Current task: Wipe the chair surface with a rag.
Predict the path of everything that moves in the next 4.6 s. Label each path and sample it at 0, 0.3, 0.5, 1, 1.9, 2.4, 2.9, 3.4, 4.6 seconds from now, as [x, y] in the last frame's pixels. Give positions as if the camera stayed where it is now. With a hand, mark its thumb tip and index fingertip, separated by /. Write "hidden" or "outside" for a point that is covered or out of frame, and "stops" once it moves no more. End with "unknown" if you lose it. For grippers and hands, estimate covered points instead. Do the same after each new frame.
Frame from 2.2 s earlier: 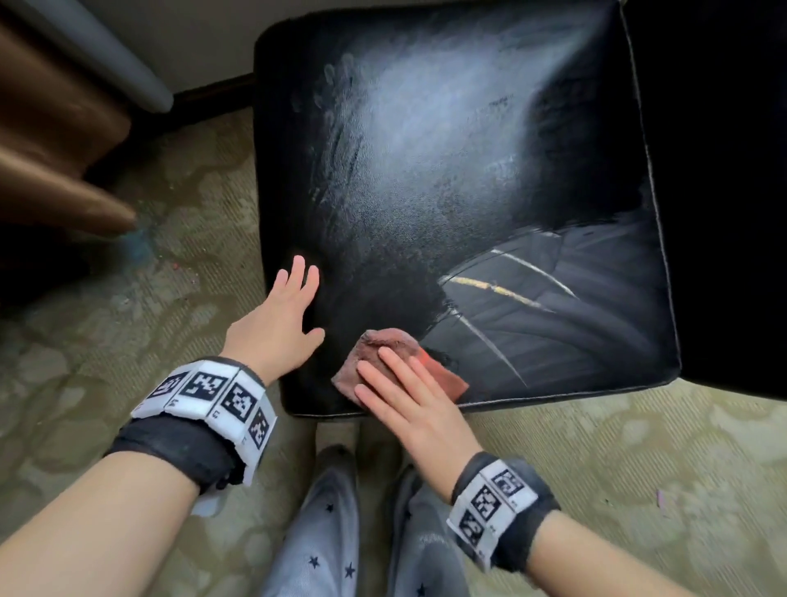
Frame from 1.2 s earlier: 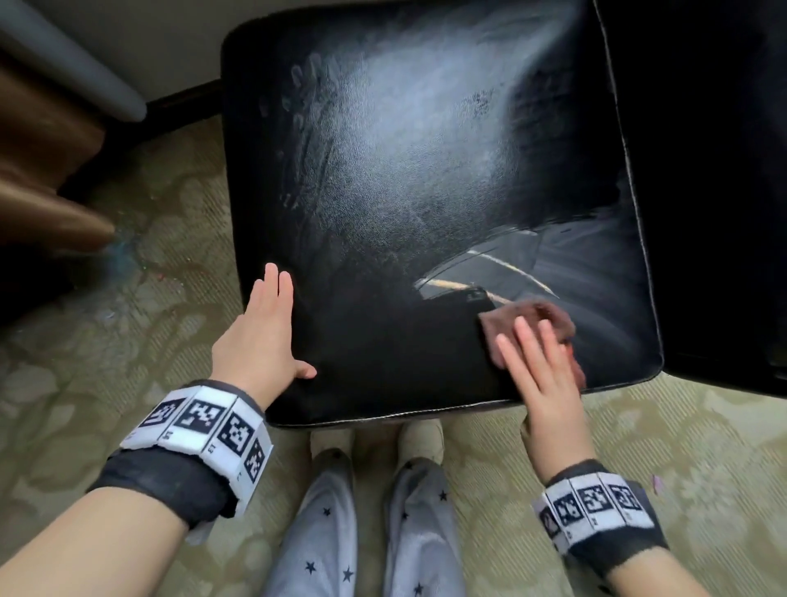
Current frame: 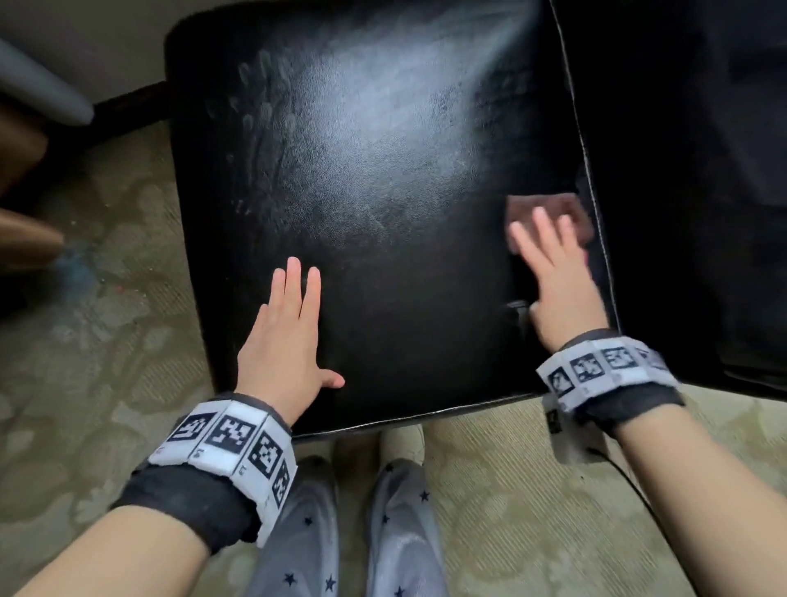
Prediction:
pinkish-brown rag: [548, 223] [488, 252] [543, 226] [587, 269] [591, 297] [569, 327] [435, 357] [363, 361] [301, 300]
left hand: [349, 371]/[311, 264] [397, 339]/[389, 230] [397, 337]/[389, 232] [395, 336]/[388, 233] [396, 339]/[389, 235] [394, 338]/[389, 233] [388, 339]/[390, 235] [306, 346]/[282, 236] [274, 365]/[240, 276]
right hand: [540, 309]/[514, 229] [485, 328]/[455, 250] [549, 299]/[513, 224] [580, 336]/[561, 256] [587, 361]/[565, 292] [580, 407]/[550, 327] [450, 413]/[422, 365] [355, 423]/[330, 377] [293, 356]/[285, 346]

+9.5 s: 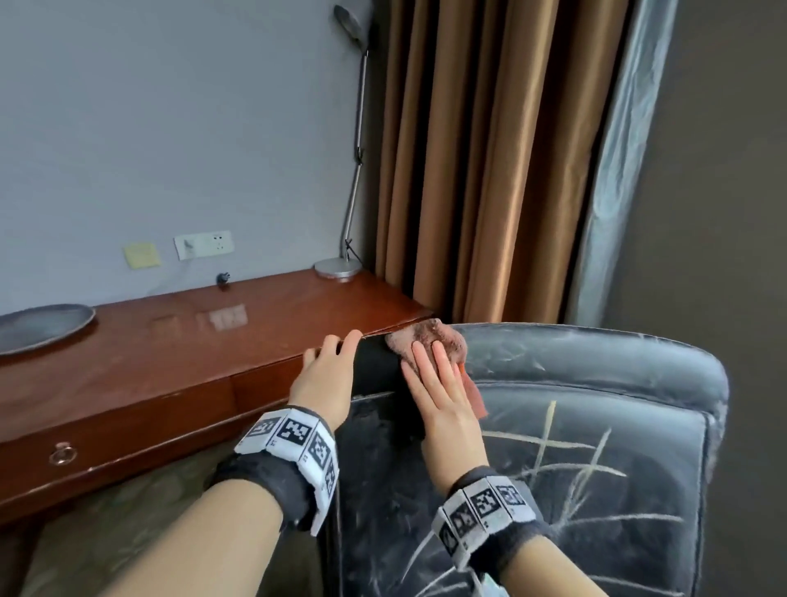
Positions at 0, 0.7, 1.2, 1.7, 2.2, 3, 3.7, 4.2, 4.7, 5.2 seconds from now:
pinkish-brown rag: [434, 352] [392, 378] [338, 433] [322, 457] [362, 453] [292, 533] [391, 511] [451, 411] [489, 388] [503, 387]
left hand: [326, 388]/[357, 327] [312, 418]/[320, 335] [289, 422]/[272, 366] [263, 434]/[270, 383] [289, 484]/[270, 448] [225, 521]/[245, 469] [291, 510]/[324, 463] [337, 532]/[326, 441] [330, 518]/[358, 439] [327, 514]/[355, 442]
right hand: [432, 401]/[403, 357] [403, 418]/[359, 369] [357, 470]/[301, 426] [343, 506]/[283, 468] [395, 508]/[333, 473] [281, 593]/[292, 584] [414, 545]/[373, 518] [448, 452]/[424, 406] [475, 428]/[462, 377] [493, 416]/[479, 371]

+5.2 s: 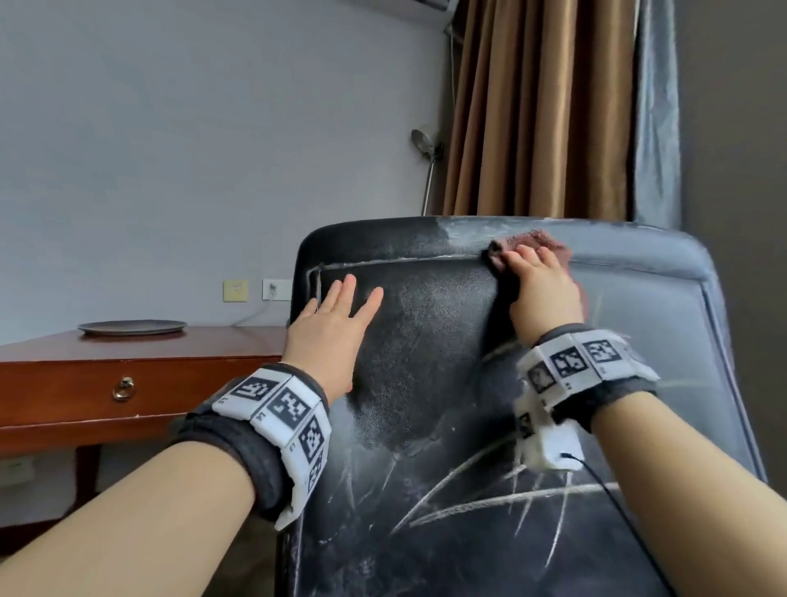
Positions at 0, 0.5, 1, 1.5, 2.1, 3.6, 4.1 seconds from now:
pinkish-brown rag: [531, 254] [530, 219] [526, 219] [583, 223] [636, 230] [506, 351] [607, 286]
left hand: [342, 371]/[379, 280] [339, 364]/[382, 280] [336, 361]/[379, 281] [338, 365]/[379, 280] [334, 363]/[375, 280] [328, 363]/[366, 284] [325, 365]/[363, 285]
right hand: [524, 288]/[506, 245] [505, 260]/[507, 208] [503, 257]/[492, 210] [575, 274]/[553, 217] [627, 280]/[604, 220] [504, 396]/[476, 349] [606, 336]/[587, 276]

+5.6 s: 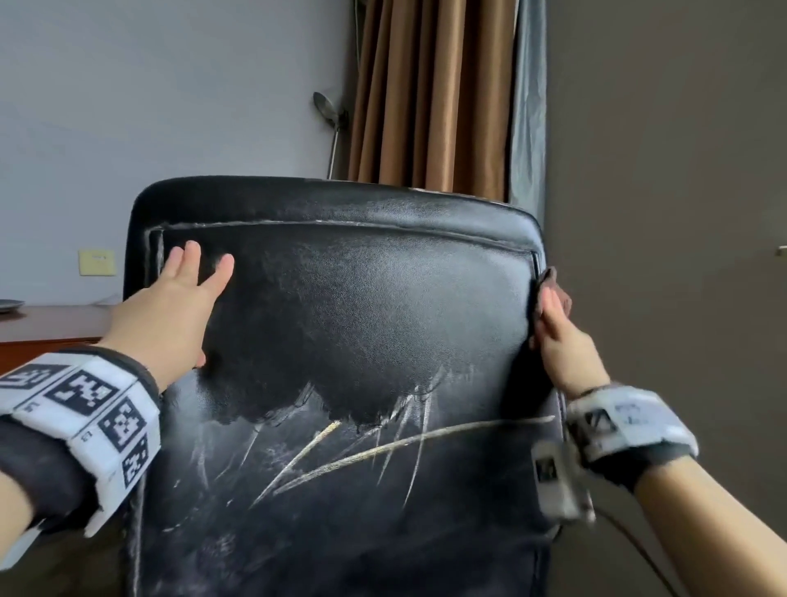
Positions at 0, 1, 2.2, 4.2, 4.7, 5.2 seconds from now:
pinkish-brown rag: [552, 302] [146, 443] [197, 501] hidden [327, 454] [386, 449]
left hand: [190, 352]/[223, 248] [116, 333]/[203, 295] [130, 331]/[215, 293] [206, 521]/[225, 360] [214, 510]/[232, 355] [262, 586]/[290, 435]
right hand: [538, 328]/[539, 283] [176, 495]/[100, 481] [223, 507]/[195, 461] unknown

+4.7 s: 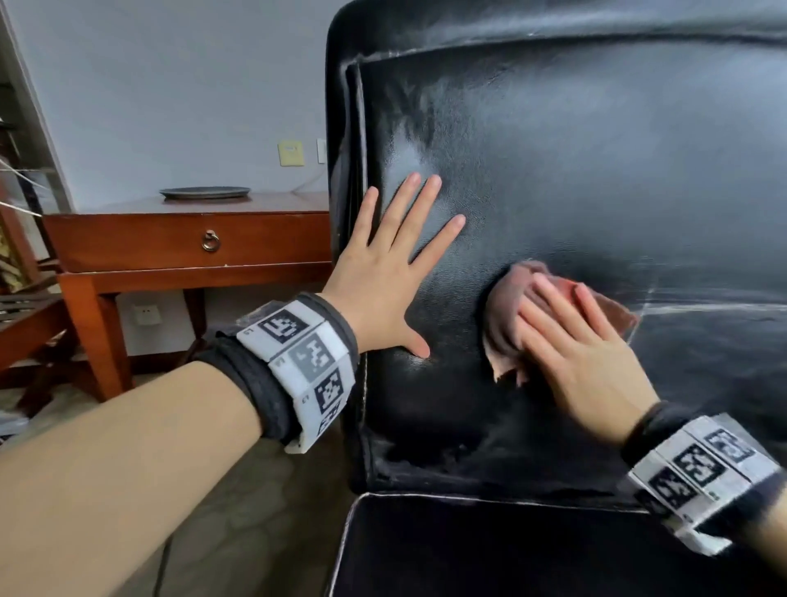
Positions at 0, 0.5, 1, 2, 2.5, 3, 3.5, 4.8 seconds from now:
pinkish-brown rag: [541, 318] [612, 323] [621, 325] [679, 339] [732, 340] outside outside [501, 462]
left hand: [436, 346]/[456, 203] [478, 415]/[512, 290] [627, 376]/[669, 326] [658, 374]/[693, 314] [707, 379]/[742, 312] outside outside [455, 451]/[502, 430]
right hand: [529, 359]/[500, 321] [592, 356]/[580, 302] [622, 387]/[634, 332] [666, 441]/[749, 338] [746, 432]/outside outside outside [625, 413]/[626, 344]

